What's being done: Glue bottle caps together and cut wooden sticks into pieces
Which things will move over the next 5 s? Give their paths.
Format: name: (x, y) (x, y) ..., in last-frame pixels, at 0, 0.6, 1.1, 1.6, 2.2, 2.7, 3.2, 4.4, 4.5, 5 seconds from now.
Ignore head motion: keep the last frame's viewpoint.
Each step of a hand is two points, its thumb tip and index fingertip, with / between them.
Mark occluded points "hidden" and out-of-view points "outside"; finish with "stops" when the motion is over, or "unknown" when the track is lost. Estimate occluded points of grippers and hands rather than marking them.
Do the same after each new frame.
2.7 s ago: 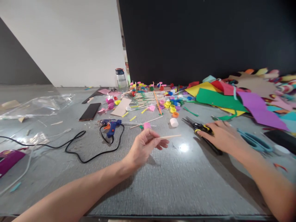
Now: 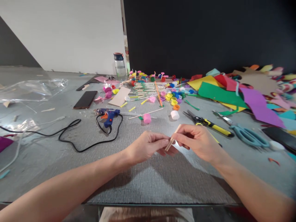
yellow and black snips: (204, 125) (204, 125) (204, 125) (204, 125) (203, 125) (215, 124) (197, 141) (193, 146) (193, 147) (193, 144)
bunch of short wooden sticks: (172, 140) (168, 147) (169, 143) (172, 138) (165, 130) (164, 128) (169, 135) stops
left hand: (172, 141)/(178, 147) (168, 153)/(166, 159) (169, 149)/(169, 155) (171, 146)/(173, 151) (169, 139)/(170, 142) (168, 136)/(168, 141) (173, 142)/(170, 149) (175, 146)/(174, 154) (175, 146)/(173, 153) (173, 144)/(171, 150)
right hand: (172, 135)/(176, 144) (167, 149)/(173, 156) (167, 145)/(172, 152) (170, 136)/(174, 143) (206, 135)/(207, 129) (215, 135)/(212, 121) (207, 155)/(189, 135) (201, 158)/(186, 145) (201, 157)/(187, 146) (200, 156)/(186, 141)

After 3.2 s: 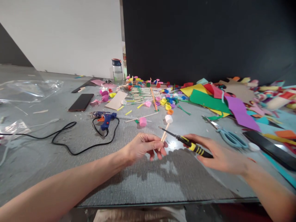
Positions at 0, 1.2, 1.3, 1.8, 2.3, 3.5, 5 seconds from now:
yellow and black snips: (188, 144) (185, 148) (185, 148) (185, 146) (185, 147) (182, 147) (188, 152)
bunch of short wooden sticks: (164, 137) (166, 139) (167, 139) (165, 137) (165, 138) (166, 140) (169, 142)
left hand: (167, 144)/(165, 150) (169, 147)/(168, 155) (169, 147)/(168, 154) (167, 145)/(165, 152) (167, 146)/(165, 152) (168, 147)/(166, 154) (169, 148)/(169, 157)
right hand: (197, 156)/(182, 138) (192, 158)/(179, 147) (192, 158)/(179, 148) (191, 157)/(179, 143) (189, 157)/(179, 145) (192, 160)/(180, 146) (192, 163)/(179, 144)

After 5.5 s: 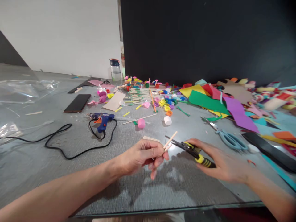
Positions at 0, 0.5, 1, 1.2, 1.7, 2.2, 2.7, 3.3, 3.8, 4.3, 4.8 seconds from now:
yellow and black snips: (192, 151) (196, 137) (199, 138) (199, 138) (199, 138) (199, 138) (199, 138) (200, 142) (197, 145) (186, 150) (183, 149)
bunch of short wooden sticks: (168, 144) (170, 145) (161, 143) (160, 142) (159, 141) (163, 139) (165, 143) (167, 145) (167, 146) (165, 145) (165, 144)
left hand: (167, 150)/(167, 161) (163, 149)/(166, 154) (157, 147)/(154, 151) (154, 145)/(153, 150) (151, 144)/(152, 147) (160, 143)/(160, 153) (163, 146)/(170, 148) (166, 148)/(172, 155) (163, 147)/(170, 158) (161, 144)/(172, 152) (160, 144)/(171, 145)
right hand: (197, 163)/(186, 142) (196, 139)/(194, 130) (167, 143)/(166, 147) (165, 142)/(166, 148) (169, 141)/(167, 147) (169, 132)/(168, 138) (180, 130)/(179, 130) (206, 151)/(201, 139) (207, 154)/(199, 140) (191, 159)/(183, 138) (188, 158)/(179, 139)

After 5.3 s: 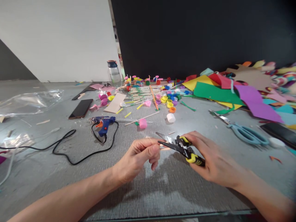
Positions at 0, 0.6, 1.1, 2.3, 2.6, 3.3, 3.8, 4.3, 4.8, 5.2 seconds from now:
yellow and black snips: (184, 150) (184, 149) (185, 151) (187, 152) (186, 153) (188, 153) (186, 152) (200, 126) (207, 134) (207, 134)
left hand: (160, 147)/(169, 148) (160, 147)/(170, 150) (161, 148)/(170, 153) (160, 146)/(169, 151) (161, 147)/(169, 157) (161, 148)/(173, 152) (162, 147)/(173, 154) (162, 141)/(168, 141) (164, 144)/(164, 144) (164, 152)/(163, 157)
right hand: (190, 158)/(181, 141) (191, 158)/(183, 144) (192, 158)/(185, 144) (193, 160)/(186, 146) (191, 163)/(184, 145) (192, 164)/(184, 149) (191, 162)/(184, 146) (195, 134)/(203, 127) (189, 132)/(190, 136) (159, 144)/(167, 151)

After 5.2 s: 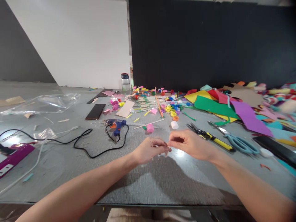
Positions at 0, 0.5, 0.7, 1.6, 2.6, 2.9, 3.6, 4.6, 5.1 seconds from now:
bunch of short wooden sticks: (167, 146) (166, 150) (166, 150) (166, 148) (157, 136) (155, 133) (142, 126) (143, 129) (151, 145)
long wooden stick: (149, 124) (149, 124) (149, 124) (149, 124) (149, 124) (149, 124) (154, 122) (160, 132) (159, 131)
left hand: (171, 149)/(169, 154) (168, 157)/(164, 162) (169, 155)/(168, 160) (166, 152)/(167, 156) (149, 138)/(147, 142) (153, 135)/(153, 138) (148, 131)/(148, 135) (149, 134)/(148, 137) (156, 146)/(156, 151)
right hand: (167, 143)/(174, 149) (167, 153)/(170, 157) (167, 152)/(170, 156) (167, 150)/(169, 154) (165, 143)/(166, 145) (165, 144)/(167, 149) (162, 125)/(161, 128) (173, 118)/(170, 123) (164, 117)/(162, 121)

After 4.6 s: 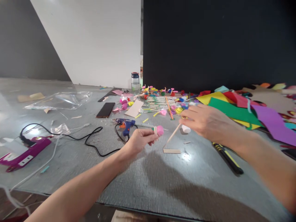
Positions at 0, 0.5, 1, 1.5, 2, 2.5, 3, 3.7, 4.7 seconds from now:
bunch of short wooden sticks: (155, 131) (164, 148) (166, 150) (166, 150) (166, 153) (163, 150) (162, 153) (165, 150) (168, 149)
long wooden stick: (173, 135) (171, 134) (170, 127) (171, 127) (171, 128) (173, 133) (173, 143) (177, 128) (182, 126)
left hand: (162, 136)/(160, 140) (170, 151)/(169, 155) (173, 152)/(169, 158) (172, 152)/(167, 159) (172, 155)/(168, 160) (167, 155)/(164, 161) (166, 157)/(162, 162) (169, 153)/(166, 158) (169, 150)/(171, 154)
right hand: (189, 120)/(184, 126) (179, 119)/(176, 124) (167, 133)/(172, 140) (166, 135)/(170, 141) (164, 145)/(166, 148) (164, 151)/(166, 155) (164, 155)/(166, 159) (165, 148)/(167, 152) (166, 144)/(167, 148)

